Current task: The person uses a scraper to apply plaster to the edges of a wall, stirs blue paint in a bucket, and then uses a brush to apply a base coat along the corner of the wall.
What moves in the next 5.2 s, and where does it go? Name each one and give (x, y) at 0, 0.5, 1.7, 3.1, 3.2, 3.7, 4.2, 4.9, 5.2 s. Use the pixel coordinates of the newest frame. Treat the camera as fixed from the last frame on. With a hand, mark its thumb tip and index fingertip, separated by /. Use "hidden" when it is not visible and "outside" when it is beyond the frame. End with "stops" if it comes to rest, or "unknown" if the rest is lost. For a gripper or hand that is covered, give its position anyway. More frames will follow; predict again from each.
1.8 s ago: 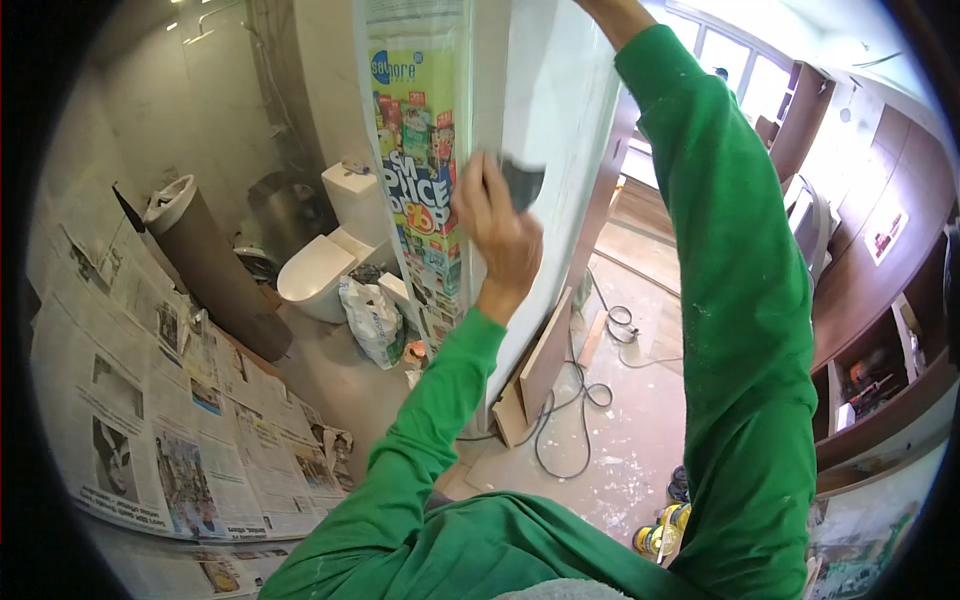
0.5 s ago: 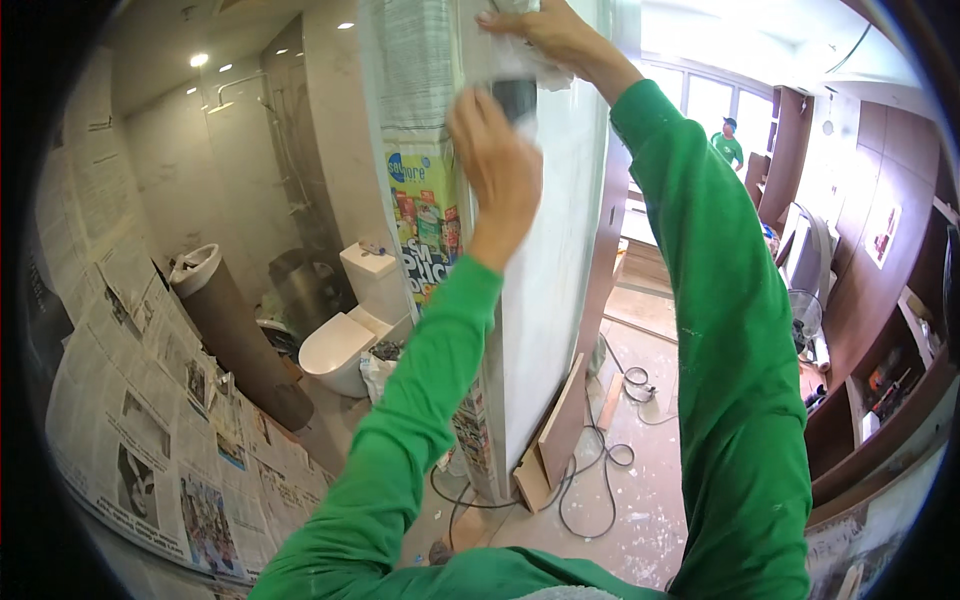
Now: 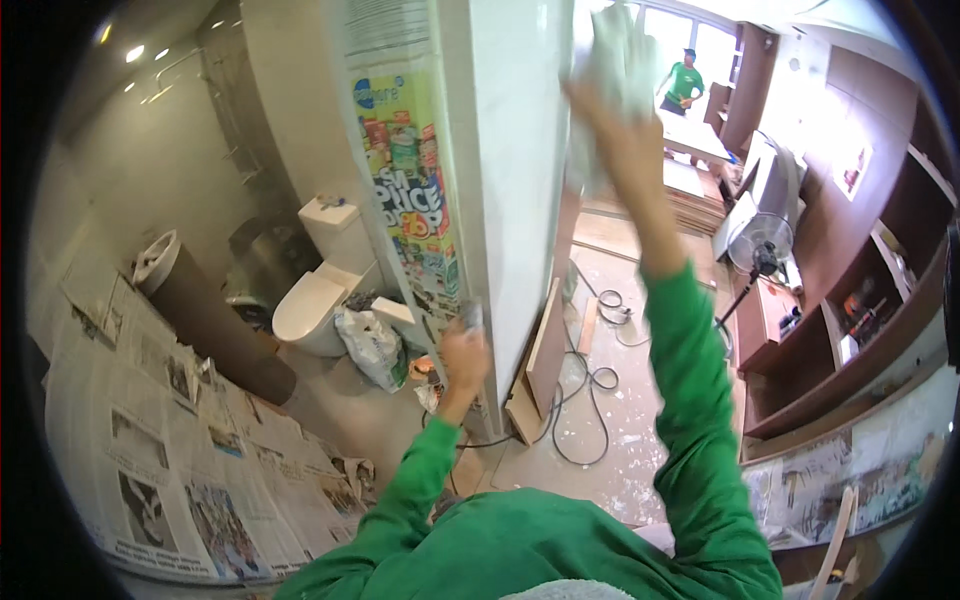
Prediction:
worn dark sandpaper piece: (471, 316) (492, 327) outside outside outside outside (479, 208) (582, 418) (607, 390)
white rag: (615, 82) (470, 280) outside outside outside outside outside outside (482, 78)
left hand: (477, 336)/(475, 323) (483, 324)/(488, 308) outside outside outside outside outside outside (506, 107)/(488, 84)
right hand: (569, 107)/(575, 73) (515, 336)/(538, 305) outside outside outside outside (467, 212)/(499, 181) (584, 412)/(581, 402) (611, 384)/(608, 376)

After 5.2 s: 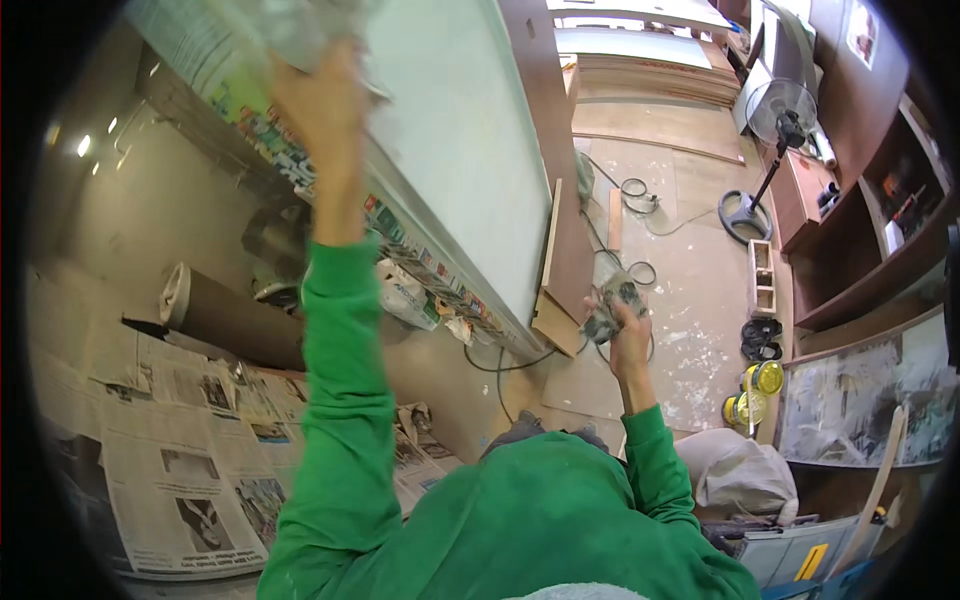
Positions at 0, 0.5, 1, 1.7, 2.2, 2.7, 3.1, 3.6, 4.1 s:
worn dark sandpaper piece: (614, 306) (464, 140) (343, 42) (340, 84) (464, 219) (535, 330) (510, 303) (409, 140) (390, 168)
white rag: (312, 26) (505, 260) (503, 274) (505, 279) (502, 287) (497, 355) (500, 340) (381, 291) (398, 357)
left hand: (349, 39)/(327, 25) (495, 273)/(484, 258) (494, 284)/(488, 272) (490, 283)/(483, 272) (499, 291)/(490, 272) (497, 347)/(490, 313) (508, 332)/(500, 306) (359, 276)/(347, 261) (383, 339)/(378, 326)
right hand: (616, 299)/(613, 289) (444, 112)/(452, 112) (316, 47)/(339, 31) (319, 83)/(344, 65) (462, 215)/(476, 204) (544, 305)/(534, 305) (492, 306)/(510, 296) (391, 152)/(427, 132) (377, 179)/(398, 155)

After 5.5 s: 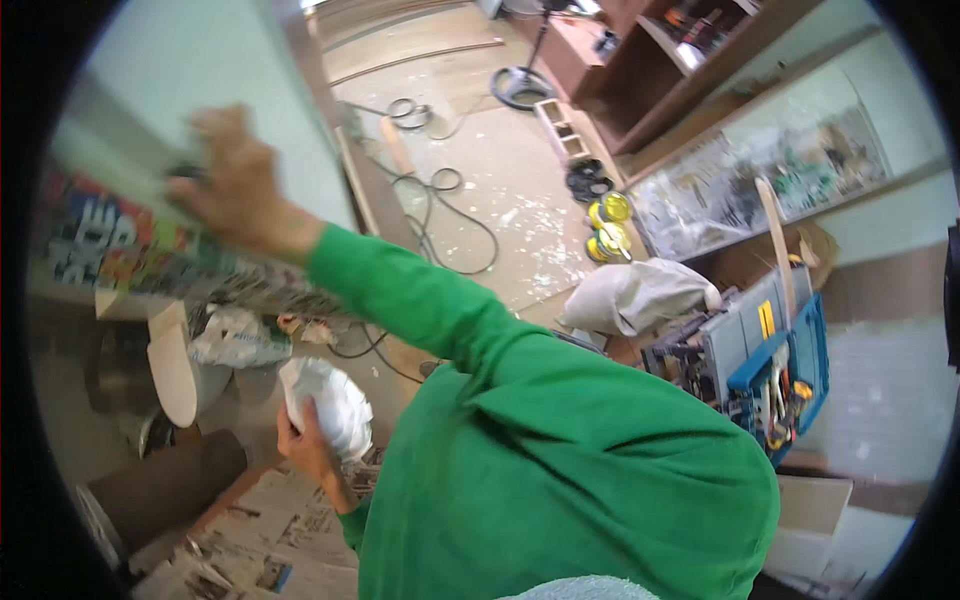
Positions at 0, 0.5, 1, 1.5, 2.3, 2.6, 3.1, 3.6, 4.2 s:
worn dark sandpaper piece: (187, 174) (254, 152) (242, 150) (243, 96) hidden hidden hidden hidden (234, 163)
white rag: (329, 405) (352, 404) (375, 422) (342, 397) (318, 357) (302, 373) (305, 367) (311, 389) (327, 419)
left hand: (305, 400)/(293, 391) (333, 397)/(320, 394) (347, 416)/(338, 414) (320, 386)/(310, 370) (301, 336)/(284, 298) (282, 350)/(266, 317) (288, 346)/(277, 316) (294, 371)/(281, 341) (305, 402)/(293, 380)
right hand: (162, 195)/(188, 123) (229, 169)/(247, 129) (210, 190)/(224, 131) (212, 112)/(246, 64) unknown

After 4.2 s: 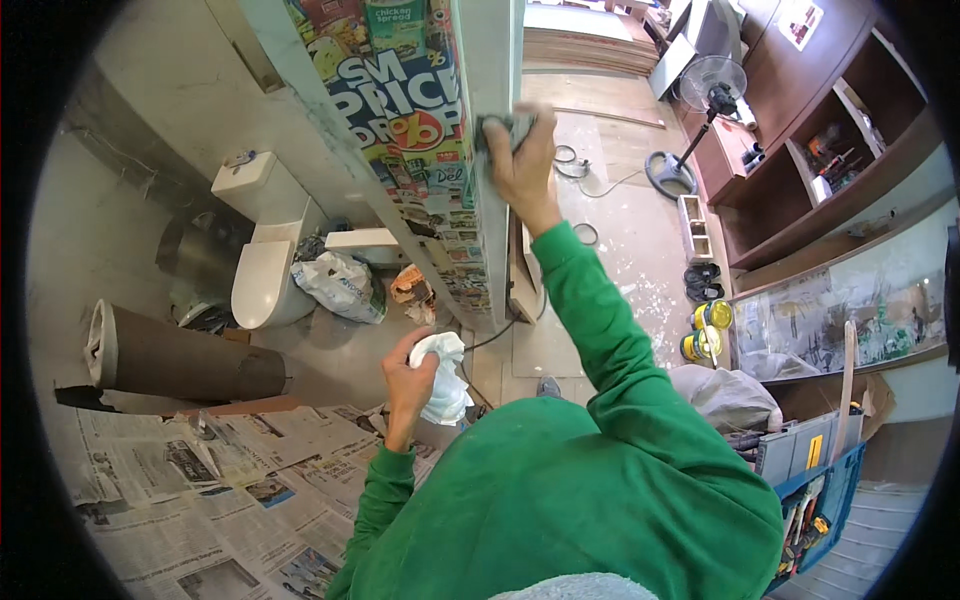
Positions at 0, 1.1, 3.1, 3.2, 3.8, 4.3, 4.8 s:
worn dark sandpaper piece: (506, 130) (512, 237) (673, 392) (669, 363) outside hidden outside
white rag: (441, 378) (448, 389) (536, 296) (532, 360) hidden hidden hidden
left hand: (429, 355)/(427, 332) (439, 368)/(435, 347) (537, 268)/(483, 246) (529, 323)/(493, 306) (432, 356)/(431, 358) (369, 267)/(376, 263) (353, 338)/(360, 327)
right hand: (490, 122)/(518, 104) (498, 224)/(511, 215) (674, 365)/(672, 368) (670, 336)/(668, 337) unknown

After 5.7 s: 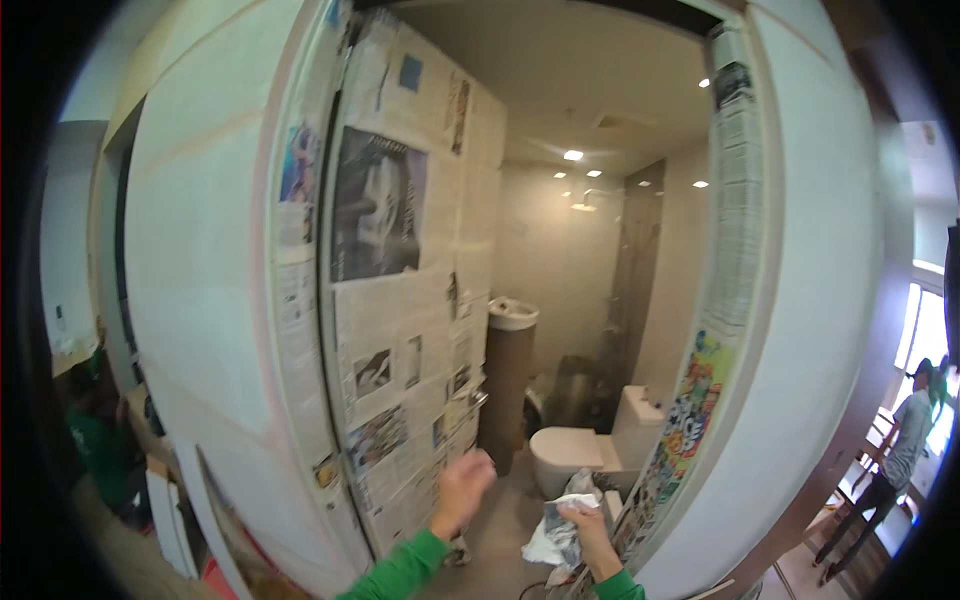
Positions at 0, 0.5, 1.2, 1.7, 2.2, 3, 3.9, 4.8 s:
worn dark sandpaper piece: (559, 523) (496, 519) (233, 226) (266, 51) outside (265, 5) (231, 141) (217, 340)
white rag: (549, 540) (480, 532) (320, 317) (287, 272) (282, 289) (289, 291) (290, 290) (355, 400)
left hand: (483, 467)/(483, 458) (255, 278)/(229, 250) (233, 224)/(239, 218) (279, 38)/(249, 42) outside outside (255, 117)/(225, 112) (221, 328)/(215, 315)
right hand: (561, 510)/(558, 508) (502, 496)/(496, 497) (317, 300)/(313, 293) (277, 286)/(278, 275) (274, 302)/(273, 282) (277, 305)/(282, 287) (275, 303)/(280, 287) (333, 396)/(334, 391)

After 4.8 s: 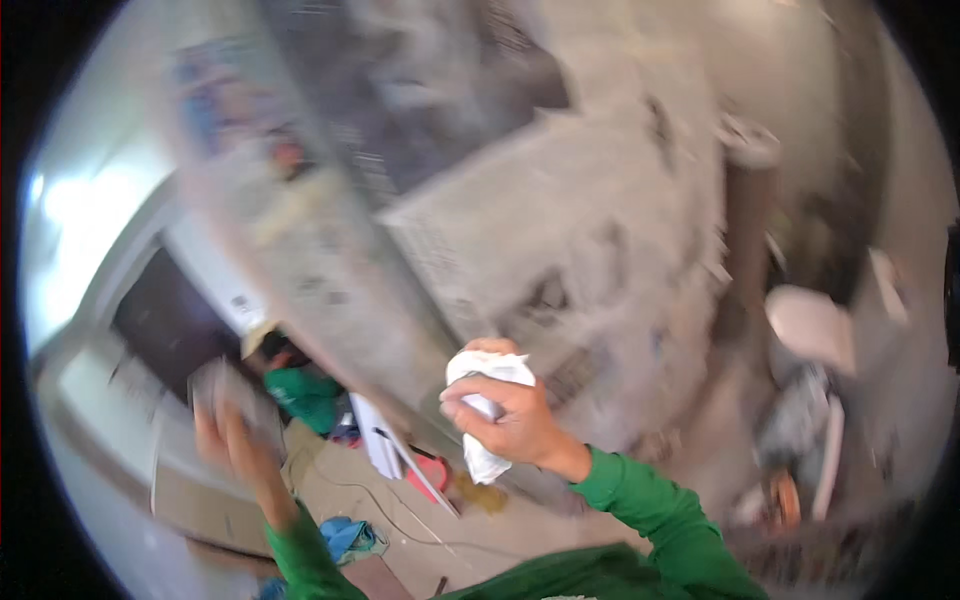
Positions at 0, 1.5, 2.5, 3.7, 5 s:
worn dark sandpaper piece: (237, 408) (829, 444) (822, 442) (824, 449) (832, 430)
white rag: (486, 405) (770, 363) (754, 369) (819, 371) (814, 373)
dark blue pot with open lid: hidden (840, 409) (840, 409) (845, 411) (862, 392)
left hand: (237, 389)/(223, 376) (790, 352)/(784, 359) (763, 392)/(755, 382) (826, 392)/(836, 382) (827, 371)/(826, 370)
right hand: (445, 408)/(446, 399) (839, 445)/(844, 448) (828, 435)/(829, 442) (836, 442)/(832, 452) (844, 426)/(840, 430)

